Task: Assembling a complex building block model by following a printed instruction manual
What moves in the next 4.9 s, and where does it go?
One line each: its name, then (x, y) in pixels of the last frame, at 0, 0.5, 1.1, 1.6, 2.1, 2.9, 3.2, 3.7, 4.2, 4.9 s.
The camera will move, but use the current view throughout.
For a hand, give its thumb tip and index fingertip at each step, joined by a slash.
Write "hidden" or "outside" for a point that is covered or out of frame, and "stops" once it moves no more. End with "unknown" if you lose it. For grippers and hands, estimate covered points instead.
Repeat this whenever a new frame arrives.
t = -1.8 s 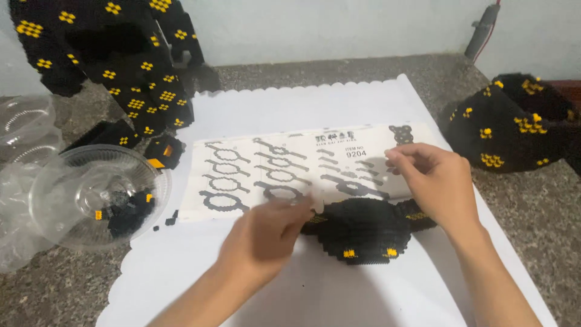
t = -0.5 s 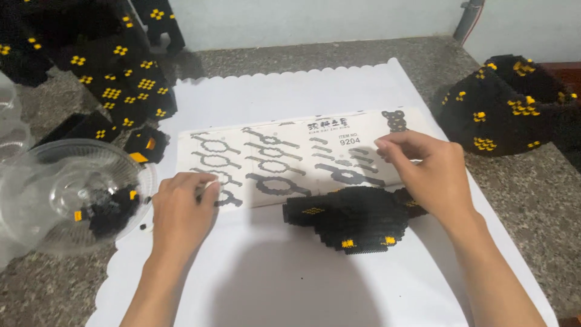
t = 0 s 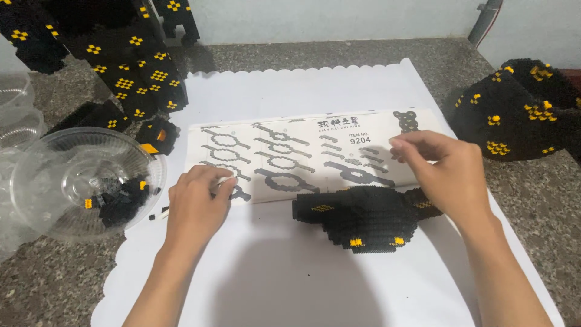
clear plastic bowl of small bricks: (88, 184) (88, 184) (88, 184) (88, 184) (80, 182) (79, 189) (138, 161) (232, 135) (275, 126) (241, 141)
small white plastic brick tool: (221, 181) (221, 181) (225, 181) (229, 175) (216, 239) stops
left hand: (231, 182)/(233, 178) (233, 182)/(234, 177) (236, 183)/(237, 178) (243, 185)/(239, 166) (155, 160)/(150, 150) (150, 175)/(136, 161) (198, 163)/(197, 143) (245, 169)/(264, 170) (280, 168)/(304, 152) (259, 171)/(258, 156)
right hand: (396, 144)/(393, 144) (438, 125)/(435, 127) (400, 157)/(400, 149) (404, 157)/(400, 154) (396, 191)/(379, 173) (392, 188)/(377, 189) stops

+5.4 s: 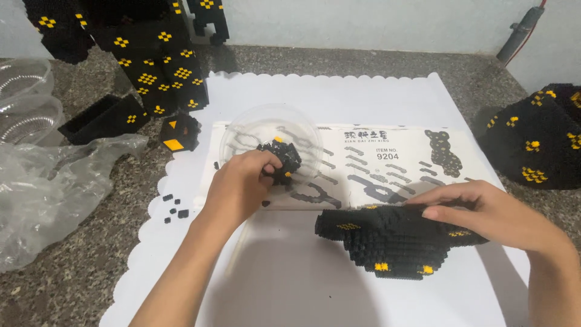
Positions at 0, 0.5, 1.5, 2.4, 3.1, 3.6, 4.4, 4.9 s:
small black brick: hidden hidden hidden hidden hidden (295, 166) (344, 219) (348, 217)
left hand: (256, 182)/(278, 171) (270, 164)/(274, 161) (276, 183)/(280, 163) (268, 179)/(279, 181) (257, 181)/(279, 172) (283, 170)/(298, 159) (346, 228)/(339, 228) (340, 220)/(338, 209)
right hand: (425, 212)/(408, 210) (422, 210)/(409, 208) (371, 249)/(364, 210) (370, 250)/(365, 217) (370, 250)/(362, 216) (370, 252)/(363, 213) (360, 230)/(353, 223) (366, 224)/(359, 220)

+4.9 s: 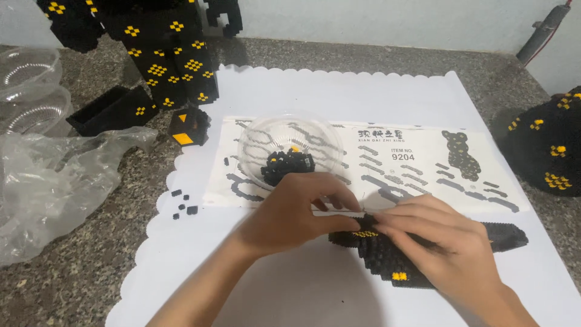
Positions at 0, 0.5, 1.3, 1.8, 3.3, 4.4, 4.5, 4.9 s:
left hand: (358, 223)/(356, 212) (330, 243)/(336, 219) (341, 242)/(349, 215) (348, 231)/(350, 228) (339, 238)/(344, 219) (359, 223)/(360, 222) (358, 225)/(363, 223) (351, 223)/(362, 227)
right hand: (386, 228)/(378, 224) (386, 230)/(378, 229) (384, 231)/(379, 233) (384, 232)/(381, 233) (377, 232)/(366, 229) stops

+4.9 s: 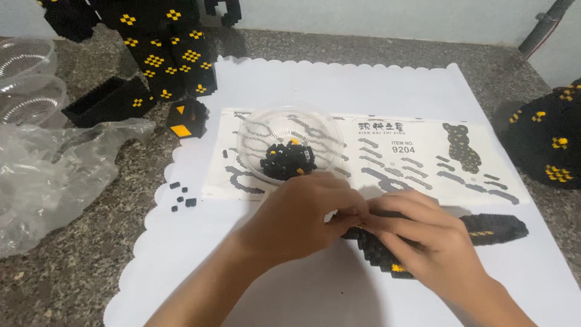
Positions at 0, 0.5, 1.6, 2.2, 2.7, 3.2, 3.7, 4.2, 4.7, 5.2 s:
black and yellow winged block assembly: (415, 239) (419, 241) (422, 244) stops
small white plastic brick tool: hidden (263, 204) (395, 206) (355, 188) (342, 209) (370, 204) (368, 200) stops
left hand: (351, 213)/(362, 218) (271, 220)/(251, 213) (347, 214)/(376, 192) (327, 200)/(333, 195) (353, 201)/(356, 195) (364, 216)/(368, 220) (359, 213)/(361, 210) stops
right hand: (377, 227)/(363, 223) (379, 231)/(378, 199) (376, 228)/(368, 205) (379, 230)/(365, 206) (380, 228)/(366, 205) (373, 233)/(363, 207) (378, 228)/(368, 204) stops

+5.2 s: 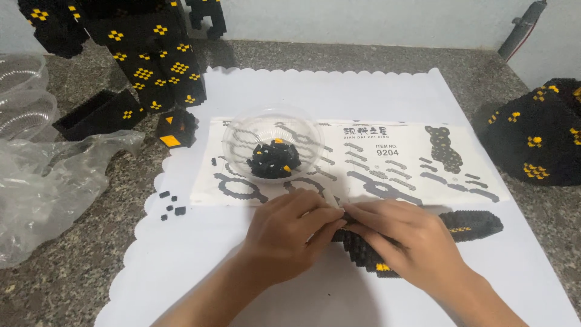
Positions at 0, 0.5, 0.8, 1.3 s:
small white plastic brick tool: (337, 203) (335, 201) (325, 205) (327, 213)
left hand: (339, 217)/(341, 214) (339, 216)/(341, 214) (332, 205)/(333, 205) (337, 213)/(339, 208)

